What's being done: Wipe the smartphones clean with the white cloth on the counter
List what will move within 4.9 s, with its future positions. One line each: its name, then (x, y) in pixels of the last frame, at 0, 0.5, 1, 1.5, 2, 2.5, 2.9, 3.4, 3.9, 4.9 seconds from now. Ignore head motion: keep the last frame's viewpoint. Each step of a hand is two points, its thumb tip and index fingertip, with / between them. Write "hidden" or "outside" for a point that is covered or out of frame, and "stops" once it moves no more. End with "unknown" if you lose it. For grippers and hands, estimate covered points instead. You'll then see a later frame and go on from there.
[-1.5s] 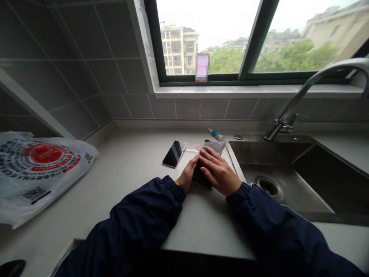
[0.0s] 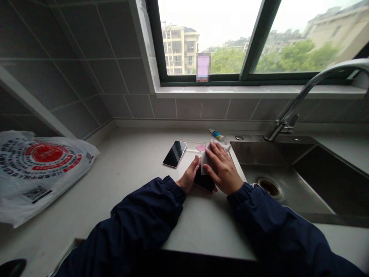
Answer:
white-backed smartphone: (209, 168) (206, 161) (200, 158) (200, 158) (201, 157) (208, 160) (210, 167) (209, 167) (203, 162) (200, 162)
grayish-white cloth: (212, 158) (203, 164) (200, 164) (204, 167) (205, 164) (207, 161) (214, 154) (212, 156) (202, 165) (206, 165)
left hand: (201, 154)/(213, 155) (190, 151)/(210, 152) (184, 150)/(207, 154) (181, 149)/(205, 150) (182, 149)/(202, 148) (189, 152)/(210, 152) (194, 158)/(208, 156) (196, 156)/(213, 158) (186, 151)/(211, 154) (183, 150)/(205, 152)
right hand: (206, 165)/(205, 148) (199, 175)/(194, 158) (197, 184)/(190, 168) (199, 182)/(192, 176) (196, 185)/(189, 172) (196, 182)/(194, 157) (203, 168)/(207, 145) (202, 168)/(206, 146) (197, 180)/(191, 163) (207, 165)/(201, 159)

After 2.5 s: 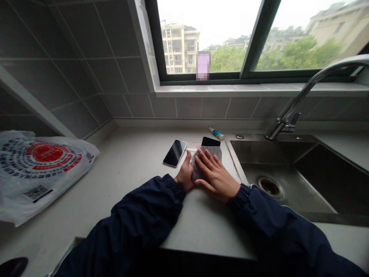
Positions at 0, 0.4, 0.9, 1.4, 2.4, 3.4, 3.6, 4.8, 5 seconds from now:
white-backed smartphone: (208, 159) (210, 167) (209, 167) (203, 161) (200, 161) (204, 159) (202, 159) (208, 165) (207, 162)
grayish-white cloth: (206, 161) (214, 154) (211, 156) (202, 164) (206, 164) (202, 162) (201, 163) (211, 155) (206, 161)
left hand: (189, 152)/(209, 152) (194, 158)/(208, 156) (195, 156)/(213, 158) (185, 151)/(211, 154) (183, 149)/(205, 152) (186, 149)/(209, 152) (183, 149)/(205, 152) (194, 153)/(210, 154) (189, 152)/(210, 153)
right hand: (195, 181)/(194, 157) (203, 167)/(207, 144) (202, 168)/(205, 146) (196, 180)/(191, 163) (206, 165)/(200, 158) (197, 181)/(189, 167) (198, 181)/(189, 174) (202, 169)/(206, 145) (197, 177)/(196, 154)

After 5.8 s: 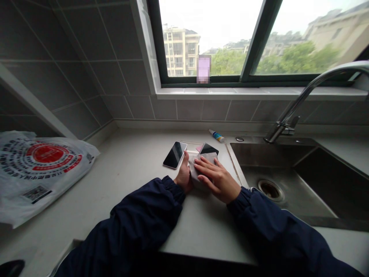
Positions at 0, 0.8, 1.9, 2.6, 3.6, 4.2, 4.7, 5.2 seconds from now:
grayish-white cloth: (202, 165) (207, 165) (203, 166) (213, 156) (204, 160) (210, 157) (204, 160) (206, 162)
left hand: (186, 152)/(209, 156) (188, 153)/(209, 156) (187, 153)/(210, 155) (196, 155)/(213, 158) (189, 151)/(206, 154) (193, 152)/(211, 157) (187, 150)/(204, 153) (188, 151)/(206, 153)
right hand: (200, 177)/(192, 166) (200, 174)/(195, 160) (199, 176)/(193, 160) (206, 165)/(211, 145) (201, 170)/(203, 154) (208, 162)/(215, 148) (202, 168)/(204, 153) (204, 167)/(203, 154)

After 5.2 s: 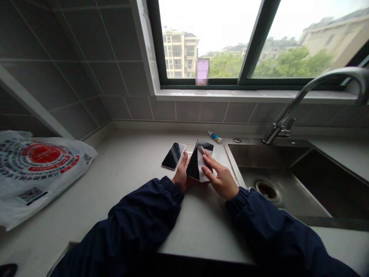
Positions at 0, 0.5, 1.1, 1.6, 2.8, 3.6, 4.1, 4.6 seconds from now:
white-backed smartphone: (199, 161) (207, 166) (207, 162) (208, 161) (200, 164) (191, 161) (190, 162) (198, 169)
grayish-white cloth: (204, 163) (213, 155) (216, 173) (219, 169) (210, 182) (207, 185) (213, 169) (200, 171)
left hand: (186, 152)/(204, 154) (201, 160)/(212, 160) (209, 170)/(202, 151) (204, 163)/(193, 149) (193, 157)/(201, 155) (176, 148)/(194, 152) (177, 151)/(193, 149) (190, 155)/(207, 162)
right hand: (202, 167)/(201, 154) (208, 160)/(216, 145) (208, 160)/(203, 154) (214, 157)/(214, 154) (206, 162)/(201, 161) (201, 170)/(197, 170) (217, 157)/(213, 156) (205, 171)/(199, 157)

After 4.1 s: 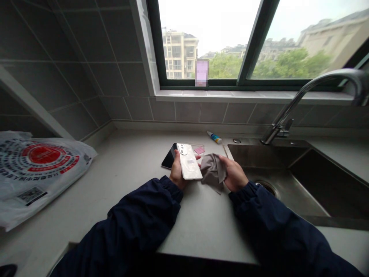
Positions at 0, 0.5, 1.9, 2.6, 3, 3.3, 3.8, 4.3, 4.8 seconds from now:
white-backed smartphone: (189, 162) (197, 169) (199, 178) stops
grayish-white cloth: (213, 169) (199, 171) (202, 162) (205, 164) (204, 164) (203, 163) (203, 163) (206, 167) (207, 167)
left hand: (177, 151)/(192, 149) (189, 155)/(207, 162) (186, 153)/(210, 159) (193, 154)/(211, 163) (191, 154)/(211, 160) (190, 153)/(210, 160) (192, 155)/(214, 164) (196, 158)/(217, 173) (194, 156)/(214, 165)
right hand: (216, 157)/(213, 156) (204, 171)/(199, 157) (195, 181)/(190, 162) (200, 171)/(199, 156) (197, 175)/(194, 163) (196, 179)/(190, 167) (200, 171)/(200, 155) (204, 166)/(201, 154) (210, 161)/(206, 155)

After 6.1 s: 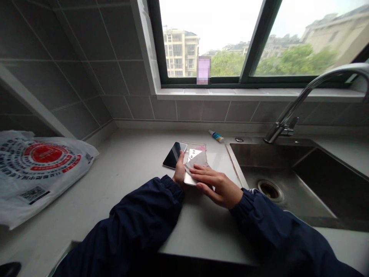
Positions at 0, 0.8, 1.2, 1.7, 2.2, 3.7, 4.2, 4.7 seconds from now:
white-backed smartphone: (195, 167) (194, 166) (195, 166) (197, 167) (198, 166) (194, 165) (198, 168) (201, 175)
grayish-white cloth: (197, 163) (196, 171) (196, 171) (201, 168) (198, 168) (198, 172) (200, 164) (204, 161)
left hand: (183, 151)/(207, 158) (179, 151)/(203, 157) (180, 151)/(204, 155) (183, 153)/(203, 163) (183, 153)/(204, 162) (181, 152)/(203, 153) (186, 151)/(206, 152) (192, 154)/(213, 154)
right hand: (199, 185)/(187, 175) (195, 193)/(186, 186) (195, 184)/(189, 179) (193, 187)/(187, 176) (195, 184)/(188, 166) (200, 177)/(192, 170) (200, 174)/(197, 159) (202, 170)/(204, 152)

